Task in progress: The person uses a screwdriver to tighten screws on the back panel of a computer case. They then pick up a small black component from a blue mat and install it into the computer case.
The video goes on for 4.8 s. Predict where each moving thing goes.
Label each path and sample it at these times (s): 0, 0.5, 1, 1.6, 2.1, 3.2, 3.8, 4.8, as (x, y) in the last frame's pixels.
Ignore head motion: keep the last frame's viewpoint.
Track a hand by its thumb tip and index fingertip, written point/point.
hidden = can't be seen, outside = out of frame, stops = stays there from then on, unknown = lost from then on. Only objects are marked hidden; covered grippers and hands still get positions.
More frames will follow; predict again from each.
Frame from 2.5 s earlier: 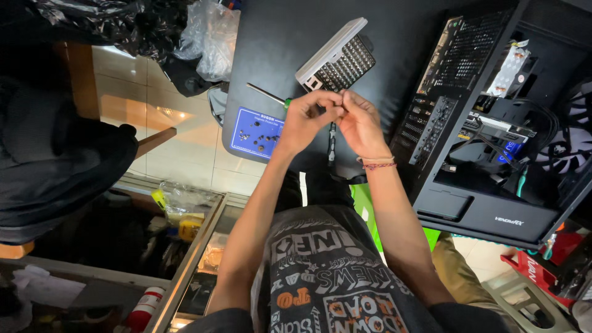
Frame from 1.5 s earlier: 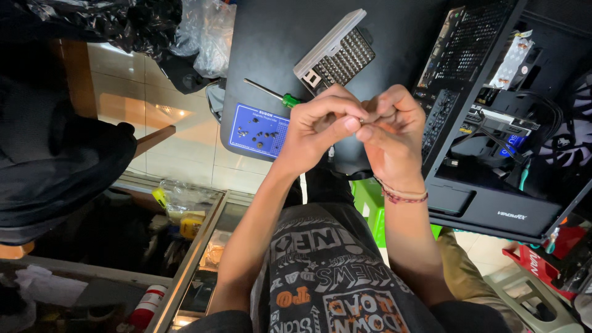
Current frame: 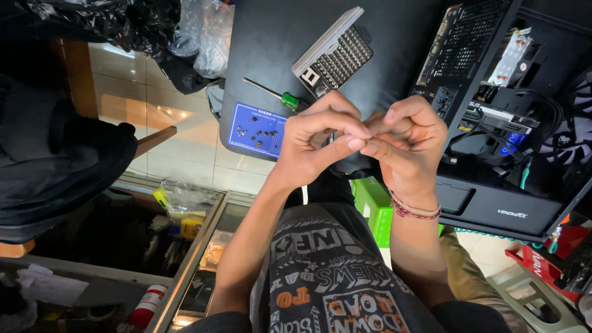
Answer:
black and silver precision screwdriver: (331, 140) (331, 140) (331, 140) (331, 140) (339, 131) (352, 124) (342, 110) (341, 102)
left hand: (365, 141)/(371, 130) (363, 143)/(365, 128) (338, 111)/(337, 107) (310, 99)/(310, 99) (324, 96)/(322, 94) (343, 102)/(341, 95) (338, 97)/(340, 94) (334, 89)/(337, 87)
right hand: (358, 143)/(387, 124) (354, 135)/(383, 116) (336, 114)/(344, 109) (332, 118)/(341, 113) (338, 127)/(339, 123) (354, 114)/(343, 127) (342, 111)/(333, 115) (340, 103)/(336, 116)

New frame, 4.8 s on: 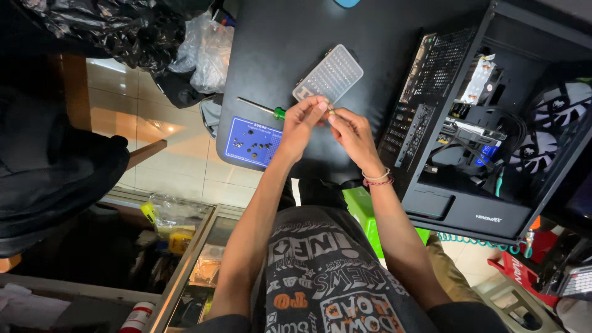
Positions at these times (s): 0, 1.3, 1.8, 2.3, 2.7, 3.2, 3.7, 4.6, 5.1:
green-handled screwdriver: (278, 112) (278, 112) (278, 112) (281, 120) (298, 140) (299, 162) stops
black and silver precision screwdriver: (333, 116) (331, 87) (326, 98) stops
left hand: (326, 104)/(328, 102) (330, 112)/(330, 96) (275, 143)/(274, 143) (254, 165)/(251, 160) (256, 162)/(250, 155) (257, 159)/(254, 155) (254, 156)/(252, 156) (248, 154)/(247, 146) (255, 151)/(254, 146)
right hand: (331, 117)/(328, 128) (334, 91)/(336, 83) (289, 144)/(288, 137) (280, 141)/(290, 125) (295, 158)/(307, 152) (300, 175)/(303, 172) stops

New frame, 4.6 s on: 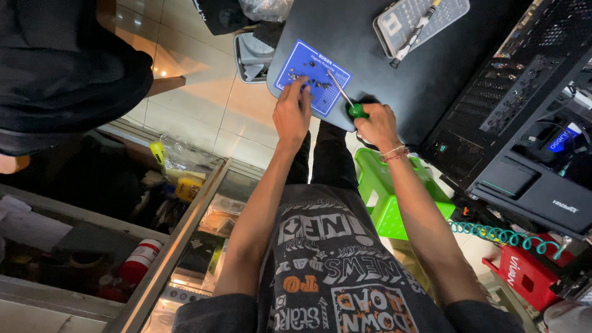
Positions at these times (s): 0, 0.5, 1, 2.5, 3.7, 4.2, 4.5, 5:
green-handled screwdriver: (353, 108) (353, 109) (352, 109) (353, 109) (360, 114) (357, 114) (355, 119) (397, 129)
small screw: hidden hidden hidden (322, 74) (325, 81) (322, 82) (326, 81) (367, 75)
left hand: (306, 89)/(306, 79) (311, 88)/(311, 82) (312, 86)/(313, 83) (324, 79)/(321, 74) (324, 82)/(325, 72) (322, 84)/(323, 74) (324, 82)/(327, 70) (364, 79)/(365, 66)
right hand: (357, 123)/(358, 125) (355, 124)/(357, 127) (356, 126)/(356, 129) (360, 128)/(357, 127) (366, 133)/(366, 138) (363, 135)/(362, 136) (361, 141)/(352, 139) (401, 154)/(391, 148)

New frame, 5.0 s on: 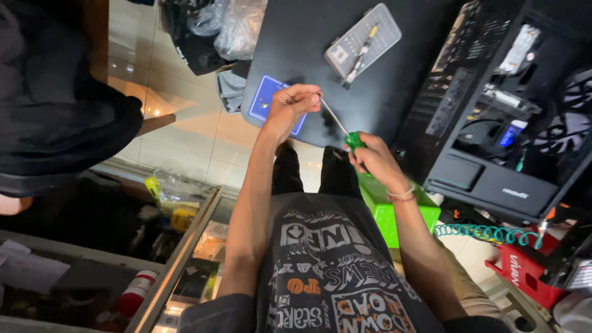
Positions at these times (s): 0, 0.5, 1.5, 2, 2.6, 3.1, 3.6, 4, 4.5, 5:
green-handled screwdriver: (351, 138) (461, 117) (579, 40) (568, 40) (576, 44) (563, 56) (530, 61) (527, 55) (520, 61) (517, 65)
small screw: (320, 95) (411, 75) (471, 67) (468, 67) hidden hidden hidden hidden hidden hidden
left hand: (317, 99)/(317, 89) (410, 78)/(409, 70) (464, 70)/(470, 65) (459, 71)/(467, 65) (460, 65)/(464, 55) (461, 76)/(456, 71) (460, 80)/(456, 72) (462, 78)/(460, 68) (465, 76)/(465, 71) (460, 76)/(460, 73)
right hand: (357, 158)/(348, 154) (474, 146)/(466, 114) (568, 47)/(587, 24) (557, 45)/(574, 21) (538, 49)/(559, 48) (526, 67)/(569, 40) (510, 73)/(553, 48) (515, 61)/(563, 41) (535, 86)/(543, 21) (539, 82)/(539, 25)

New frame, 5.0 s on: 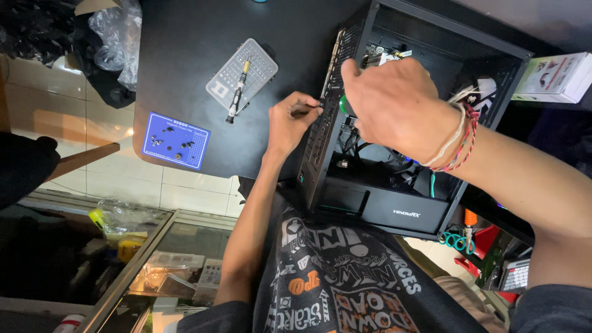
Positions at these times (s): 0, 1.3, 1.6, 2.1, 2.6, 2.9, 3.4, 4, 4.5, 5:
left hand: (319, 109)/(316, 107) (319, 111)/(317, 109) (319, 111)/(316, 110) (319, 112)/(316, 110) (319, 112)/(316, 110) (319, 113)/(316, 111) (324, 114)/(325, 102) (326, 109)/(328, 98) (327, 101)/(330, 109) (327, 103)/(331, 109)
right hand: (364, 120)/(356, 66) (348, 113)/(372, 87) (373, 110)/(360, 76) (330, 101)/(378, 110) (347, 132)/(358, 70) (327, 104)/(378, 96) (362, 108)/(370, 78) (340, 98)/(365, 103) (344, 98)/(366, 105) (359, 99)/(361, 107)

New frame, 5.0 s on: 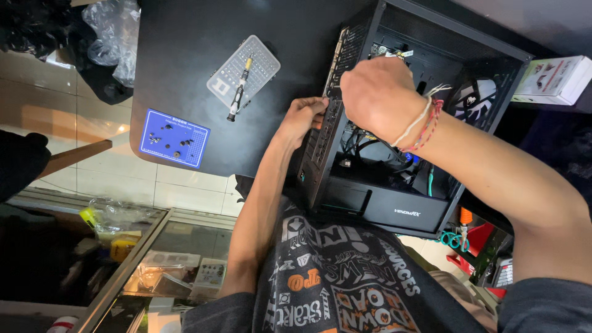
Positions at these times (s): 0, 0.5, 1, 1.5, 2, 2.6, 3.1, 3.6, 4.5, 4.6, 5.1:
left hand: (328, 101)/(332, 107) (329, 102)/(333, 106) (330, 102)/(333, 108) (329, 101)/(336, 106) (328, 101)/(336, 102) (327, 101)/(334, 101) (327, 101)/(334, 101) (326, 102)/(335, 101) (327, 102)/(334, 100) (327, 103)/(335, 99) (314, 98)/(314, 90)
right hand: (364, 97)/(364, 105) (355, 101)/(360, 107) (354, 115)/(362, 79) (346, 120)/(348, 95) (349, 99)/(349, 95) (348, 98)/(349, 103) (358, 99)/(355, 105) (346, 104)/(349, 104) (350, 98)/(361, 102) (347, 98)/(359, 93) (370, 106)/(404, 94)

